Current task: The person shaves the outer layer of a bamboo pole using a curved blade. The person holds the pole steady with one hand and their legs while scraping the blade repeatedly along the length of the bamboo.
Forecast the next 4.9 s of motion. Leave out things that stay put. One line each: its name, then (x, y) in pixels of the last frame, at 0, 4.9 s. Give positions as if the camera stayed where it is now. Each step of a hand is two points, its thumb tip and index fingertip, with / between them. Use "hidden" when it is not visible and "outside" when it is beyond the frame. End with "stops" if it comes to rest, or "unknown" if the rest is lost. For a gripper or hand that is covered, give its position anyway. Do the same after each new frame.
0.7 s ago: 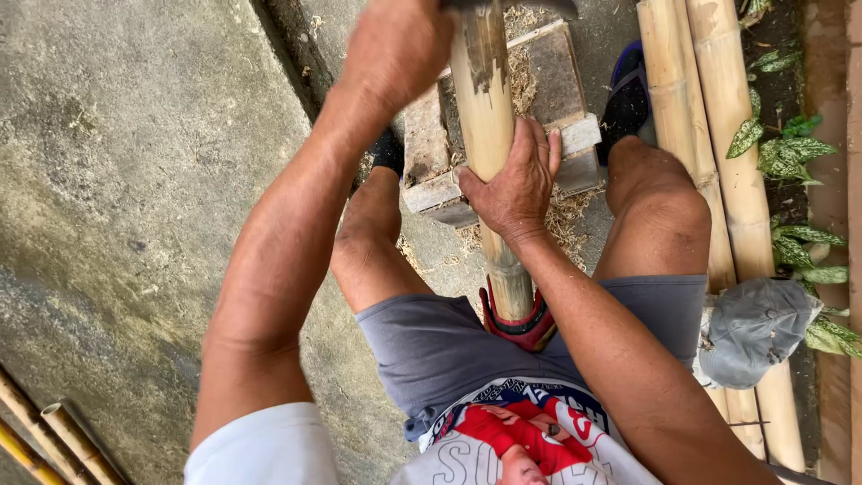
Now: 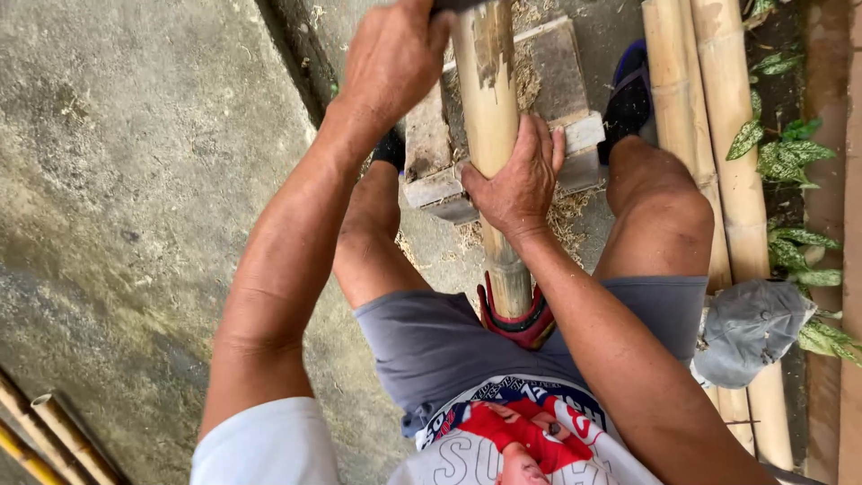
curved dark blade: (461, 4) (475, 47)
thick partly shaved bamboo pole: (490, 135) (508, 132)
left hand: (438, 22)/(428, 18) (427, 70)/(415, 90)
right hand: (464, 169)/(526, 107) (566, 9)/(566, 13)

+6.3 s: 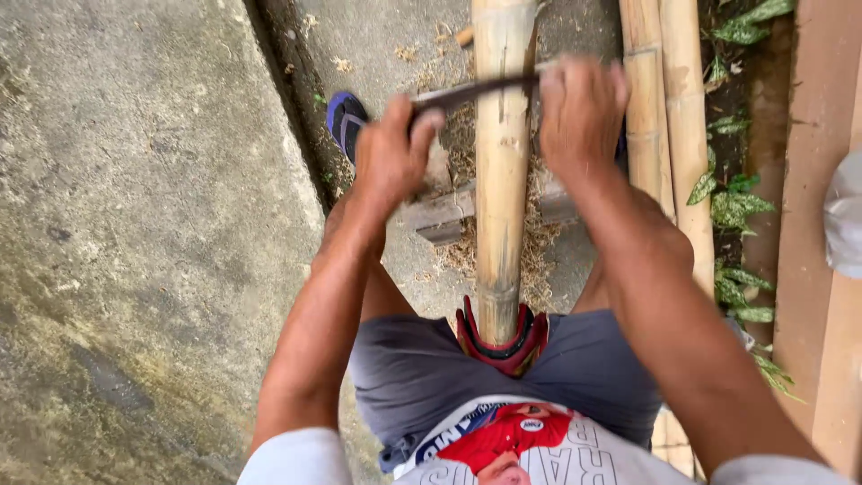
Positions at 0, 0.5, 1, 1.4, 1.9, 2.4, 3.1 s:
curved dark blade: (474, 90) (461, 32) (461, 32) (468, 56) (467, 44) (480, 49) (478, 72)
left hand: (438, 110)/(423, 123) (431, 67)/(419, 79) (428, 64)/(418, 85) (429, 88)/(418, 100) (438, 71)/(424, 88) (442, 81)/(429, 91) (439, 103)/(425, 111)

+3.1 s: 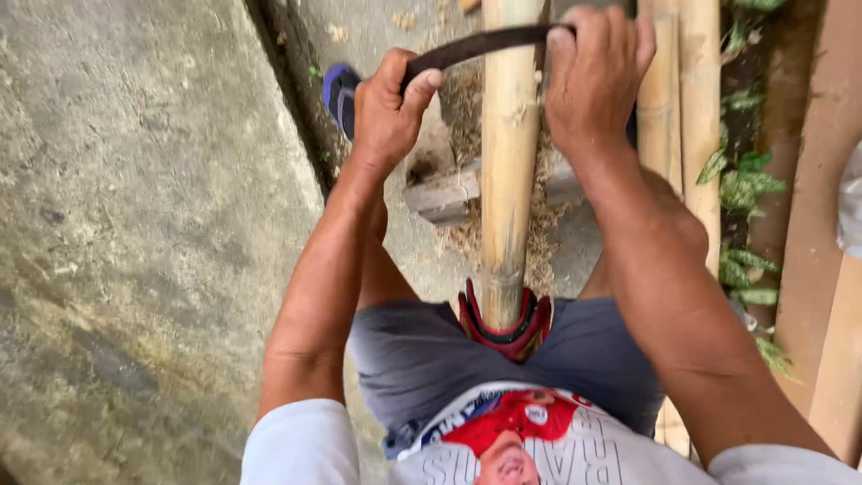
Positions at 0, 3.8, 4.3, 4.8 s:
curved dark blade: (475, 44) (493, 11) (496, 22) (496, 3)
left hand: (435, 78)/(421, 88) (450, 52)/(433, 69) (461, 63)/(431, 71) (454, 45)/(430, 62)
right hand: (565, 40)/(569, 33) outside (566, 7)/outside outside

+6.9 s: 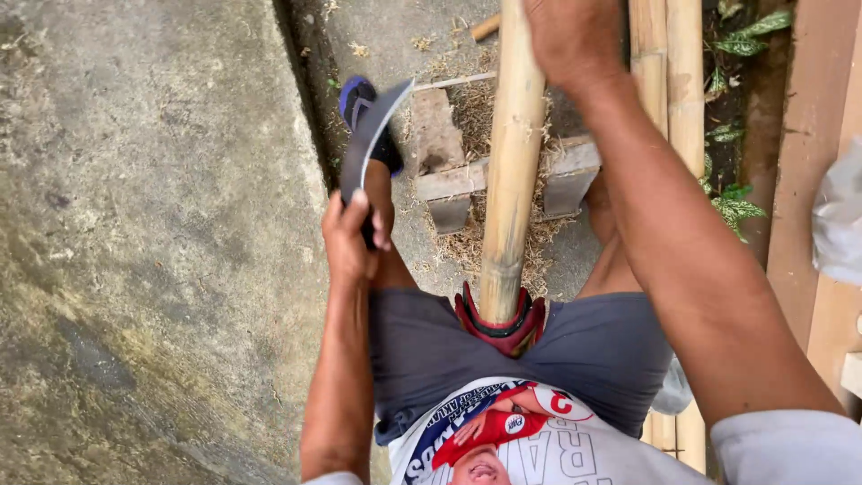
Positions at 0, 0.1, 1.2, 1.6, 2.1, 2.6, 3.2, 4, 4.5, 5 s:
curved dark blade: (365, 139) (369, 184) (475, 47) (484, 70) (498, 49) (474, 55) (483, 66) (478, 59) (476, 121) (440, 93)
thick partly shaved bamboo pole: (513, 151) (509, 167) (505, 123) (506, 136) (504, 144) (496, 138) (502, 149) stops
left hand: (364, 189)/(365, 194) (371, 237)/(373, 239) (450, 96)/(443, 107) (463, 103)/(452, 109) (463, 83)/(453, 89) (459, 80)/(442, 83) (467, 93)/(459, 102) (462, 84)/(451, 96) (442, 161)/(437, 166) (431, 150)/(431, 153)
right hand: (514, 5)/outside (493, 52)/outside (475, 197)/(531, 166) (475, 194)/(524, 169) (476, 202)/(530, 173) (472, 198)/(525, 168) (474, 195)/(525, 166) (476, 195)/(525, 164) (493, 216)/(490, 185) (489, 234)/(480, 213)

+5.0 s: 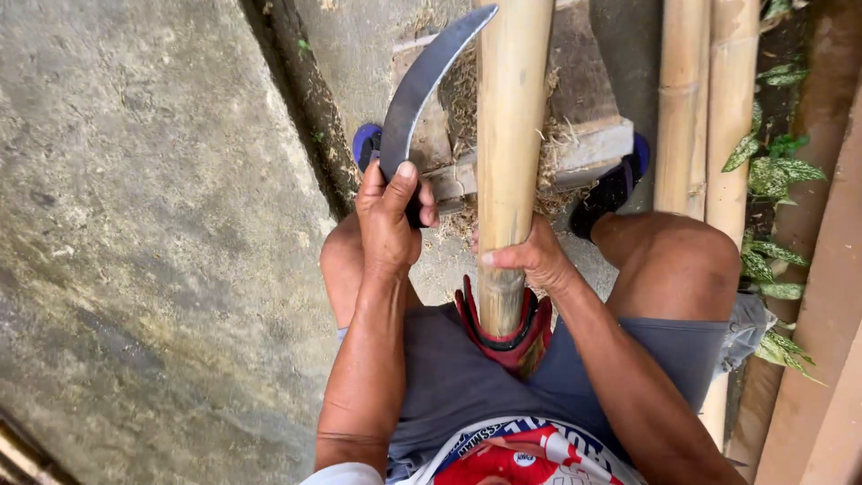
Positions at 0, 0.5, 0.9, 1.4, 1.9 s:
curved dark blade: (415, 88) (405, 81) (407, 83) (417, 69) (401, 77)
thick partly shaved bamboo pole: (509, 141) (510, 143) (504, 143) (508, 153) (493, 162)
left hand: (409, 167)/(412, 167) (405, 158)/(409, 163) (409, 157)/(412, 165) (418, 134)/(421, 151) (409, 138)/(410, 155)
right hand: (490, 258)/(480, 226) (470, 247)/(524, 205) (470, 243)/(517, 207) (477, 233)/(528, 199) (465, 234)/(513, 195)

